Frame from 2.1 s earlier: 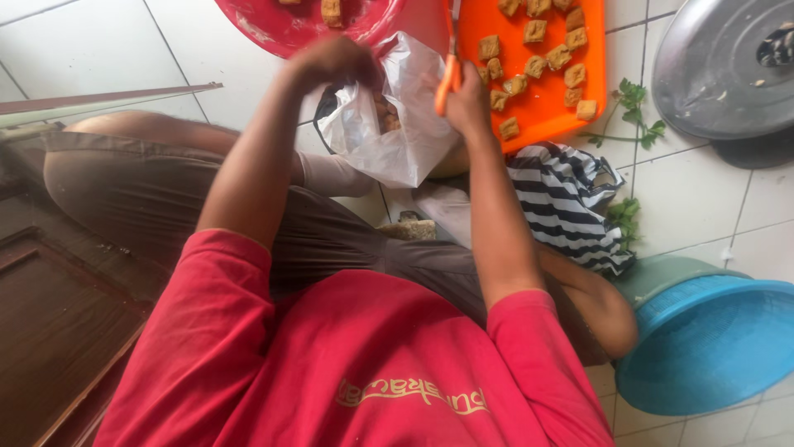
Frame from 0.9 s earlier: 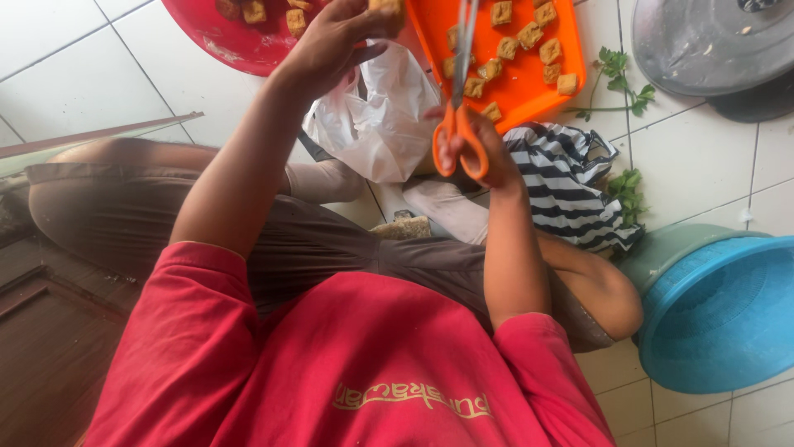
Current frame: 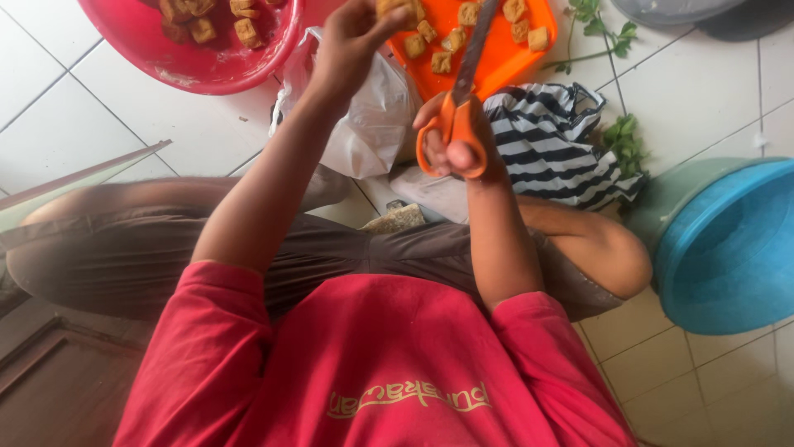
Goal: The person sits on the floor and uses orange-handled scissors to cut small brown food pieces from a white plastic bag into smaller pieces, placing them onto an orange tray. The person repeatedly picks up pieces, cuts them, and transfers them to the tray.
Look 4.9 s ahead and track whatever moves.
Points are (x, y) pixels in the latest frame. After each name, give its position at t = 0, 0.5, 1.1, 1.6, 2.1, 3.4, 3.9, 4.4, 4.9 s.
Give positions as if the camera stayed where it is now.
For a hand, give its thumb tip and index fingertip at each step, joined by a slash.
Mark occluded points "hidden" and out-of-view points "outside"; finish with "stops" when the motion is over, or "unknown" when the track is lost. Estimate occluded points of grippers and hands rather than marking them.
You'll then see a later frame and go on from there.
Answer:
orange-handled scissors: (462, 92) (487, 92) (478, 83) (476, 77) (392, 122) (407, 86) (432, 79) stops
white plastic bag: (360, 114) (360, 114) (359, 113) (360, 111) (339, 109) (339, 109) (344, 106) (342, 105) (355, 111)
right hand: (463, 156)/(421, 120) (496, 142)/(449, 111) (488, 133)/(441, 107) (479, 134)/(439, 105) (429, 172)/(366, 148) (392, 124)/(383, 115) (417, 114)/(404, 108) (420, 111)/(404, 107) (422, 105)/(405, 105)

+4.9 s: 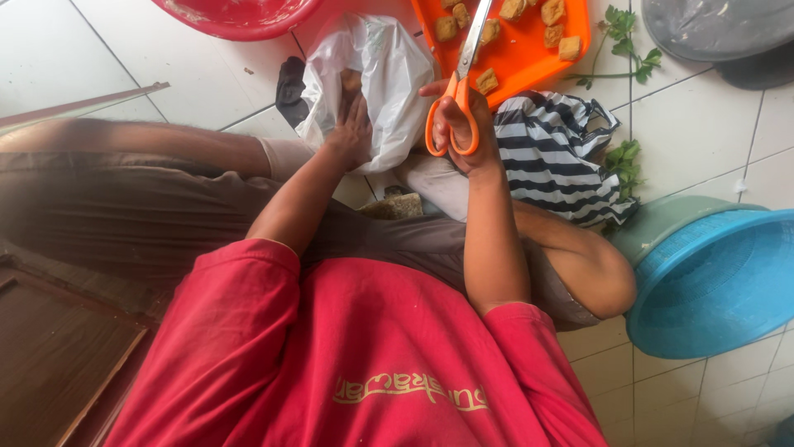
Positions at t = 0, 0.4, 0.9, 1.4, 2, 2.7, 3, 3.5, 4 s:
orange-handled scissors: (463, 70) (470, 68) (472, 70) (472, 71) (426, 128) (426, 128) (428, 117) (432, 124) (569, 71)
white plastic bag: (370, 89) (368, 90) (370, 92) (371, 93) (379, 111) stops
fried tofu cube: hidden hidden hidden hidden hidden (410, 11) (425, 31) (421, 52) (511, 17)
fried tofu cube: hidden hidden hidden hidden (363, 1) (346, 6) (360, 19) (380, 51) (487, 25)
left hand: (370, 141)/(366, 112) (361, 140)/(367, 122) (359, 144)/(364, 125) (366, 106)/(350, 92) outside outside (390, 14)/(403, 1) (428, 71)/(416, 65) (504, 45)/(499, 11)
right hand: (446, 100)/(426, 94) (455, 97)/(433, 93) (457, 96)/(435, 93) (456, 101)/(435, 96) (449, 187)/(388, 154) (447, 186)/(391, 154) (450, 178)/(390, 140) (438, 180)/(398, 138) (522, 93)/(511, 68)

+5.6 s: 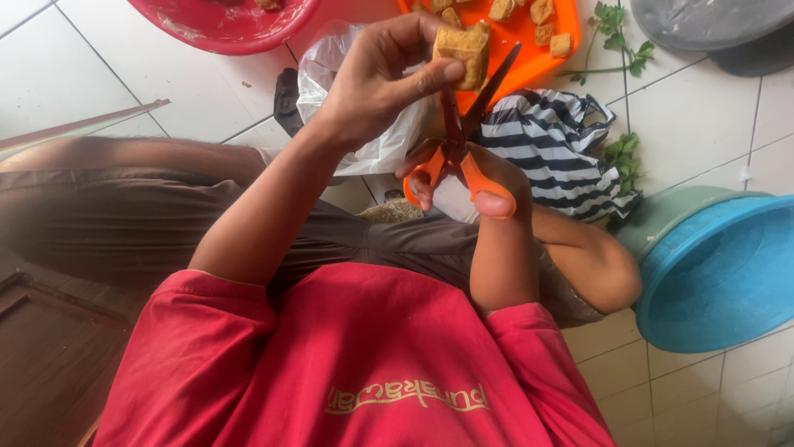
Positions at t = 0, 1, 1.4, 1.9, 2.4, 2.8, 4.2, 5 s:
orange-handled scissors: (455, 142) (478, 70) (471, 67) (441, 98) (436, 126) (442, 115) (405, 120) (504, 86)
left hand: (448, 70)/(453, 53) (348, 90)/(345, 72) (362, 129)/(363, 118) (366, 37)/(373, 34) (404, 16)/(412, 21) (409, 31)/(418, 39) outside unknown
right hand: (465, 158)/(413, 167) (432, 104)/(455, 73) (431, 102)/(449, 73) (460, 153)/(402, 114) (479, 169)/(393, 147) (470, 170)/(409, 139) (433, 167)/(367, 141) (488, 138)/(461, 105)

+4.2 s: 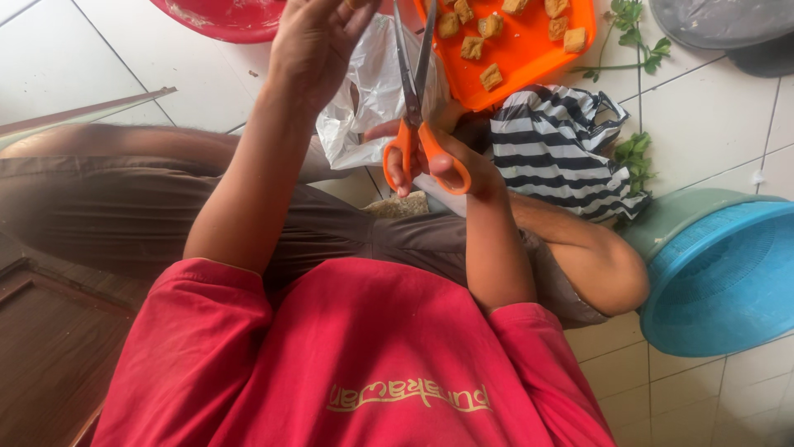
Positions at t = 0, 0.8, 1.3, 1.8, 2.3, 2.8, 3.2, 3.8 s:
orange-handled scissors: (413, 113) (515, 80) (524, 71) (519, 68) (508, 69) (493, 77) (519, 79) (448, 133)
white plastic bag: (370, 97) (370, 97) (386, 81) (371, 89) (361, 76) stops
fried tofu cube: hidden hidden hidden hidden hidden hidden (457, 75) outside
right hand: (440, 163)/(374, 134) (496, 133)/(470, 99) (505, 120)/(478, 86) (504, 116)/(475, 86) (475, 106)/(462, 85) (444, 90)/(443, 92) (470, 91)/(468, 85) (459, 141)/(393, 155)

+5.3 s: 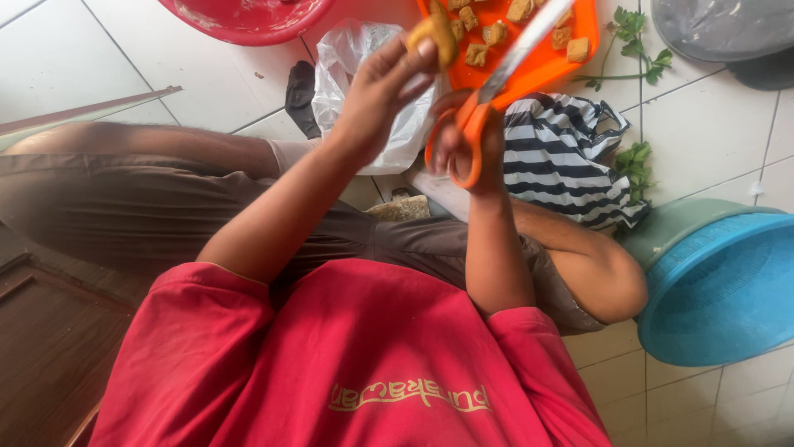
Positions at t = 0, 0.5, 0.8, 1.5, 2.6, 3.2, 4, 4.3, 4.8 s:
orange-handled scissors: (486, 93) (446, 146) (475, 102) (561, 58) (546, 51) (512, 52) (390, 50) (386, 54) (425, 46)
white plastic bag: (360, 89) (360, 89) (360, 89) (379, 104) (395, 99) (370, 106) stops
fried tofu cube: (432, 40) (449, 37) (496, 43) hidden hidden hidden hidden hidden hidden
fried tofu cube: hidden hidden hidden hidden hidden (342, 69) (348, 62) (353, 73) (362, 68)
left hand: (422, 51)/(439, 42) (443, 58)/(452, 49) (489, 58)/(485, 58) (366, 131)/(360, 126) (356, 90)/(354, 71) (346, 82)/(343, 69) (359, 75)/(354, 60) (359, 75)/(360, 73) (374, 78)/(361, 68)
right hand: (452, 129)/(437, 107) (480, 185)/(402, 172) (483, 148)/(452, 131) (514, 74)/(557, 45) (503, 79)/(541, 51) (488, 72)/(522, 57) (372, 88)/(382, 62) (367, 98)/(384, 62) (388, 82)/(404, 57)

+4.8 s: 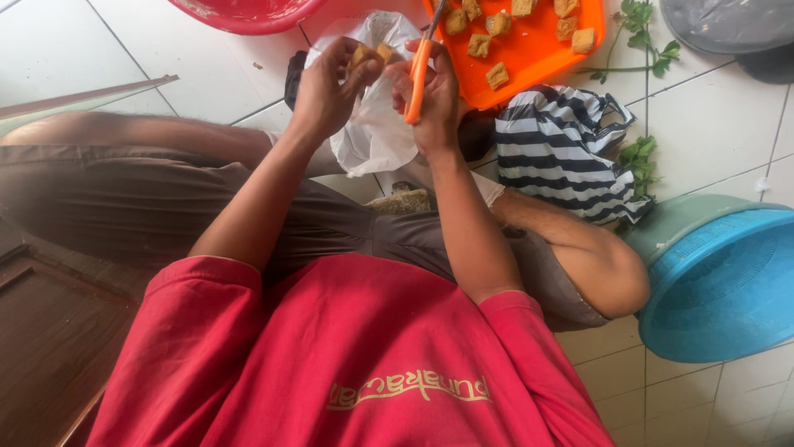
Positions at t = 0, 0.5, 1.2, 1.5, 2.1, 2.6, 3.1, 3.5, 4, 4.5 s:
orange-handled scissors: (428, 36) (417, 102) (430, 84) (429, 73) (481, 39) (454, 61) (417, 99) (429, 104) (447, 85) (538, 69)
fried tofu cube: (363, 58) (384, 41) outside outside hidden hidden hidden hidden hidden hidden
fried tofu cube: (387, 53) (375, 66) (375, 66) (375, 66) (375, 66) (385, 24) outside outside (427, 27) hidden
left hand: (375, 69)/(363, 59) outside (430, 12)/outside outside unknown
right hand: (390, 73)/(406, 47) (456, 146)/(375, 121) (413, 140)/(403, 111) (410, 129)/(401, 101) (460, 76)/(441, 58) (437, 96)/(422, 79) (451, 139)/(383, 120) (465, 145)/(392, 127) (430, 141)/(417, 114) (520, 124)/(494, 78)

